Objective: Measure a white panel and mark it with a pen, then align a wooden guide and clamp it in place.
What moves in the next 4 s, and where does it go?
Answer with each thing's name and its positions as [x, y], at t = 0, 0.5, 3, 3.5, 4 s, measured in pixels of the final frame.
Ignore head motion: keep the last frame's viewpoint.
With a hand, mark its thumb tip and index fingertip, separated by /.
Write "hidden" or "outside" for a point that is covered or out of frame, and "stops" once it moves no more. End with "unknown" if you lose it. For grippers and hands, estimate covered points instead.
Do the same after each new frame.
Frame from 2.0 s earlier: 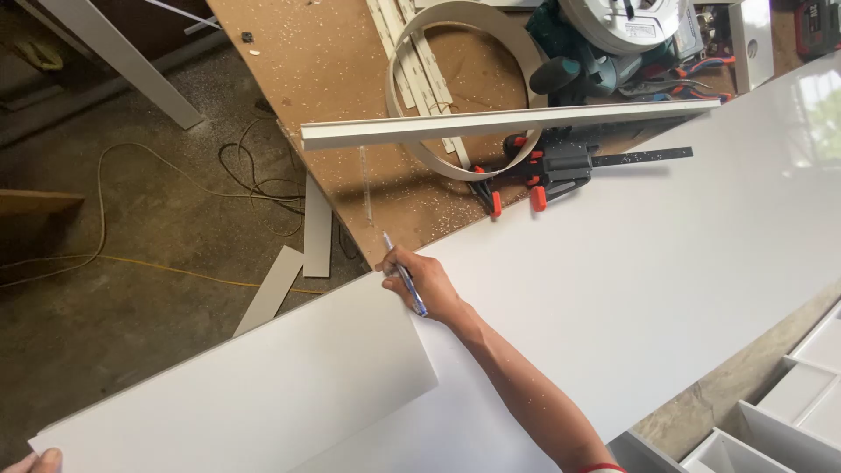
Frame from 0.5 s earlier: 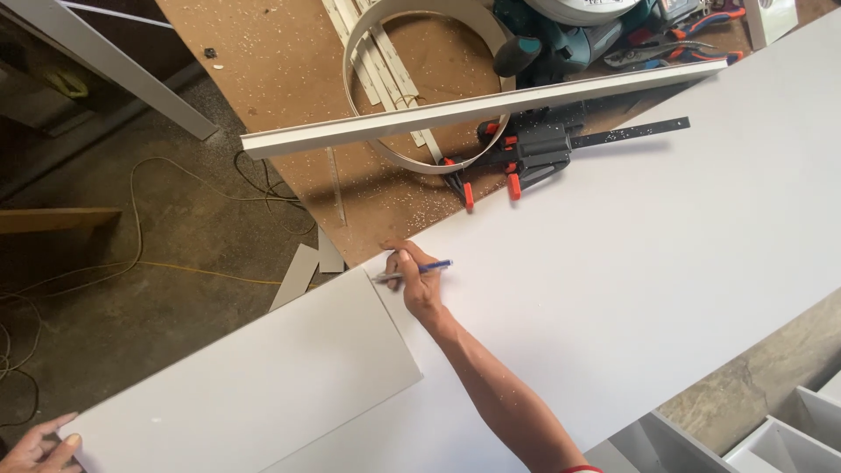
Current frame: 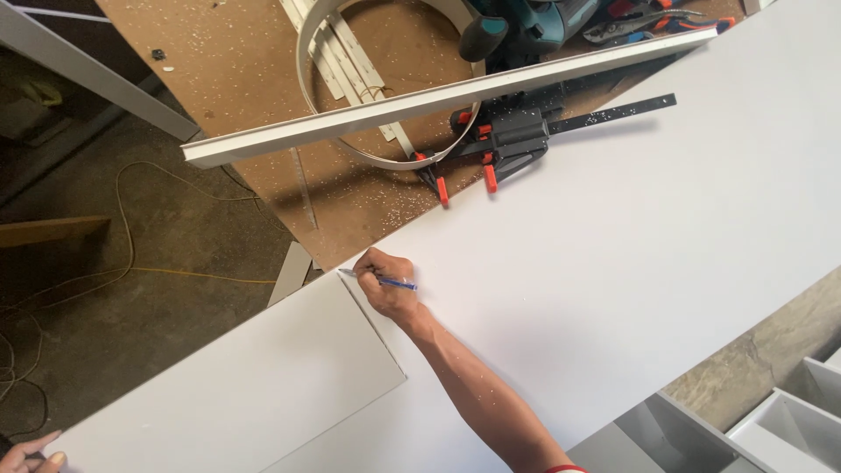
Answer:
small white panel: [236, 388] [237, 391] outside outside outside
large white panel: [591, 269] [591, 269] [591, 269] [591, 269] [622, 201]
blue pen: [382, 279] [379, 281] outside outside hidden
right hand: [367, 269]/[360, 272] [363, 273]/[358, 277] [838, 331]/[789, 306] outside outside

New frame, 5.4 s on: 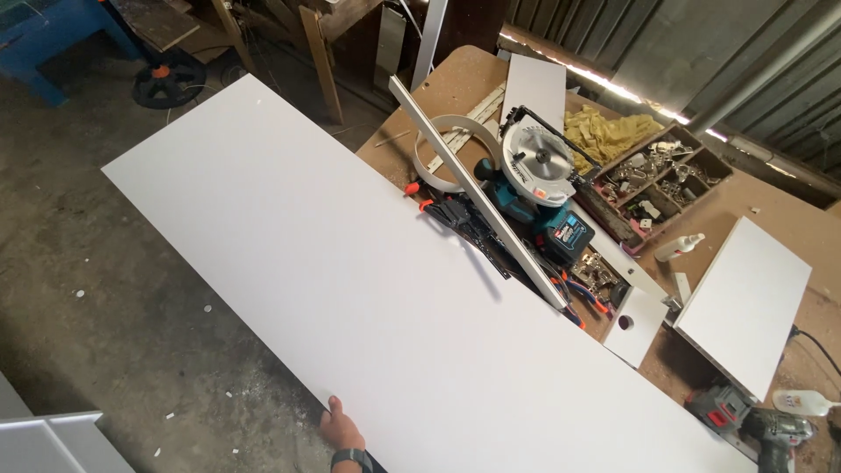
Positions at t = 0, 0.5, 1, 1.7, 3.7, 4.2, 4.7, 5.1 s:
large white panel: [374, 309] [363, 292] [377, 286] [402, 289] [353, 258] [333, 268] [332, 282] [361, 270]
blue pen: hidden hidden hidden outside [545, 460] [536, 454] [526, 448] [525, 404]
left hand: [332, 396]/[342, 407] [314, 380]/[324, 390] [311, 365]/[332, 364] [336, 373]/[338, 364] [284, 342]/[299, 343] [285, 329]/[282, 345] [297, 327]/[290, 338] [290, 328]/[287, 332]

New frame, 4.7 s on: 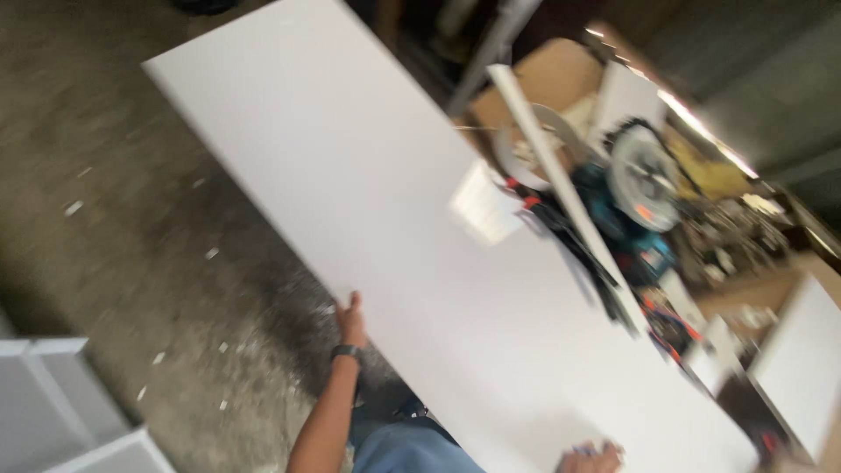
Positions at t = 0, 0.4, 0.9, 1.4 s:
large white panel: [420, 256] [438, 251] [425, 270] [415, 239]
blue pen: [590, 451] [597, 411] [614, 362] [614, 362]
long white guide strip: [569, 200] [569, 200] [566, 176] [580, 197]
right hand: [580, 440]/[602, 433] [584, 414]/[600, 397] [624, 282]/[639, 265] [600, 236]/[626, 239]

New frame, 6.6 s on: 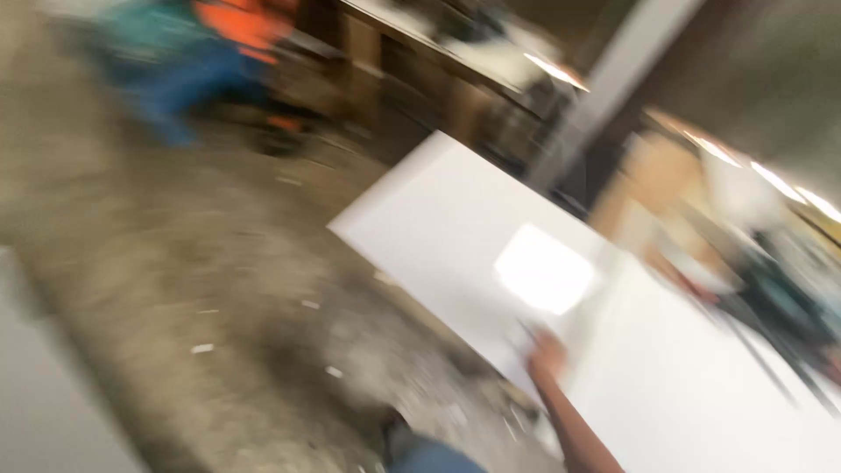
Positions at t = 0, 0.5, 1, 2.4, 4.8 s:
large white panel: [605, 335] [605, 335] [605, 335] [605, 335] outside
right hand: [541, 355]/[544, 333] outside outside outside outside

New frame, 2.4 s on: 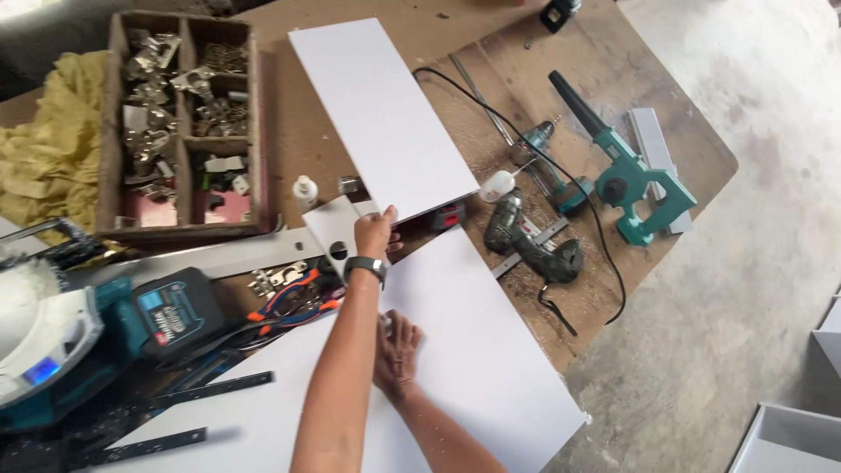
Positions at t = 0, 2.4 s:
large white panel: [263, 427] outside
left hand: [393, 208]/[392, 219] outside
right hand: [373, 345]/[380, 315] outside

